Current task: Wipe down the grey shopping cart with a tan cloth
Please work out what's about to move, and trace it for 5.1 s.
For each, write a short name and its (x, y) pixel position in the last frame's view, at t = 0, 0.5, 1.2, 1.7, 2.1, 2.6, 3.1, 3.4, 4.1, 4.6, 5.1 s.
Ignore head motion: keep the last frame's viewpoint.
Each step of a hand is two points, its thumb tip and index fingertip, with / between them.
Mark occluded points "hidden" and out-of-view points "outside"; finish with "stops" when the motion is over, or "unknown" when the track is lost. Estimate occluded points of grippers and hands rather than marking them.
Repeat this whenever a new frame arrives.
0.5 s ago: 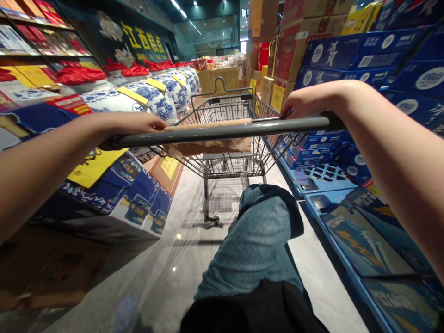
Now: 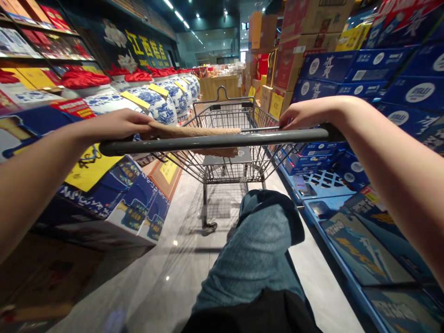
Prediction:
grey shopping cart: (228, 151) (224, 152) (224, 153) (224, 153) (223, 152) (221, 150) (217, 147) (215, 147) (222, 149) (218, 141) (226, 141)
tan cloth: (198, 135) (216, 133) (248, 130) (236, 131) (272, 137) (282, 122) (294, 124) (300, 123) (296, 121) (288, 134) (270, 131)
right hand: (282, 133)/(281, 137) (278, 134)/(280, 139) (235, 130)/(237, 129) (234, 116)/(241, 116) (255, 131)/(255, 122) (286, 119)/(284, 118) (293, 118)/(300, 118) (294, 114)/(302, 118) (289, 129)/(291, 122) (282, 128)/(281, 127) (273, 126)/(272, 131)

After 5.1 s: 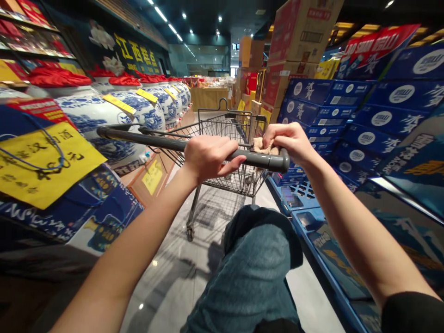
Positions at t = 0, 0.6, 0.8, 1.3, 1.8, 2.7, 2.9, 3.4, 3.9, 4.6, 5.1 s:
grey shopping cart: (222, 157) (232, 143) (231, 144) (222, 143) (227, 138) (222, 149) (221, 150) (225, 158) (229, 164) (222, 168) (228, 171)
tan cloth: (266, 148) (230, 131) (215, 130) (203, 131) (187, 139) (234, 148) (237, 150) (227, 145) (187, 137) (159, 127) (167, 134)
left hand: (244, 156)/(231, 155) (197, 125)/(195, 134) (183, 121)/(183, 131) (188, 122)/(190, 127) (156, 118)/(161, 125) (117, 120)/(126, 133) (124, 124)/(124, 137) (107, 127)/(105, 144) (151, 118)/(142, 135) (154, 133)/(153, 138) (153, 136)/(151, 139)
right hand: (269, 143)/(268, 148) (237, 129)/(236, 133) (224, 130)/(218, 132) (208, 131)/(204, 133) (195, 135)/(193, 143) (240, 136)/(240, 141) (240, 142)/(240, 148) (231, 137)/(234, 140) (189, 129)/(192, 131) (159, 133)/(149, 123) (168, 152)/(156, 140)

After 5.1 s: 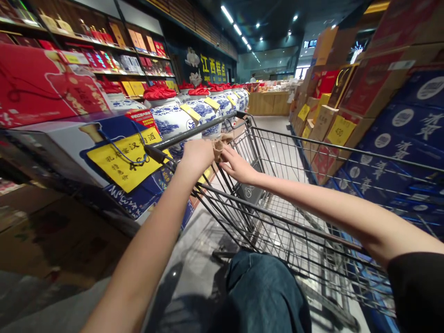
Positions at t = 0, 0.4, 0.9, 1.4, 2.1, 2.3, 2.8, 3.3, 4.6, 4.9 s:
tan cloth: (221, 147) (221, 149) (224, 146) (223, 134) (228, 162) (228, 158) (229, 163) (231, 167) (240, 172) (243, 177)
left hand: (208, 149)/(206, 150) (210, 149)/(206, 149) (212, 147)/(209, 147) (213, 148)/(210, 148) (213, 150)/(210, 146) (214, 149)/(211, 146) (215, 148)/(212, 145) (226, 152)/(212, 142) (234, 170)/(236, 164) (235, 171)/(239, 164)
right hand: (219, 166)/(210, 152) (229, 154)/(219, 156) (228, 153)/(218, 155) (231, 137)/(220, 128) (229, 182)/(221, 183) (227, 173)/(220, 173) (231, 176)/(223, 175) (235, 180)/(229, 179) (240, 185)/(233, 183) (244, 186)/(237, 186)

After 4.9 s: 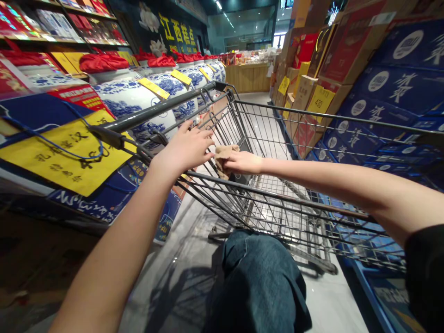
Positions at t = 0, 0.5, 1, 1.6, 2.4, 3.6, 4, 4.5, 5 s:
tan cloth: (225, 159) (216, 141) (216, 134) (228, 156) (219, 124) hidden (234, 169) (227, 170) (235, 160)
left hand: (215, 153)/(218, 144) (215, 149)/(220, 139) (215, 143)/(220, 126) (211, 150)/(220, 135) (211, 150)/(216, 142) (212, 151)/(215, 145) (211, 151)/(214, 147) (214, 153)/(216, 146) (217, 156)/(220, 153)
right hand: (227, 169)/(220, 169) (217, 152)/(212, 150) (218, 143)/(213, 141) (232, 161)/(229, 159) (225, 139)/(220, 136) unknown

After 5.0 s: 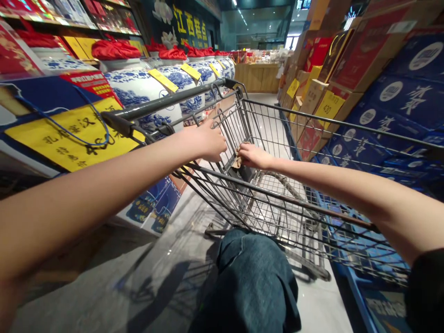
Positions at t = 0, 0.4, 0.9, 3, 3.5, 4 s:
tan cloth: (238, 159) (237, 175) (244, 179) (250, 152) (245, 157) (242, 166)
left hand: (221, 153)/(224, 151) (236, 152)/(237, 152) (233, 157)/(236, 151) stops
right hand: (242, 165)/(238, 163) (238, 185)/(237, 185) (246, 186)/(246, 188) (248, 172)/(239, 159) (241, 184)/(235, 165) (248, 195)/(236, 177)

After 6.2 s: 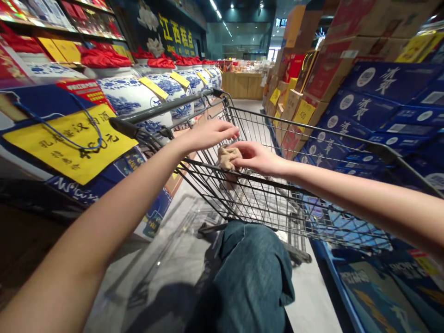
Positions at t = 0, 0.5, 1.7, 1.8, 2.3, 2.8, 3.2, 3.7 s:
grey shopping cart: (262, 174) (262, 174) (277, 179) (275, 180) (276, 184) (269, 184) stops
tan cloth: (229, 158) (226, 172) (192, 151) (200, 154) (236, 169) (207, 161) (194, 155) (214, 172)
left hand: (237, 132)/(237, 142) (216, 162)/(229, 162) (215, 154)/(217, 156) (240, 163)/(241, 162) (232, 164)/(234, 164) (204, 164)/(210, 159) (188, 161)/(193, 158) (215, 158)/(213, 164)
right hand: (231, 164)/(227, 158) (328, 182)/(324, 177) (283, 169)/(279, 179) (285, 169)/(281, 179) (290, 171)/(284, 181) stops

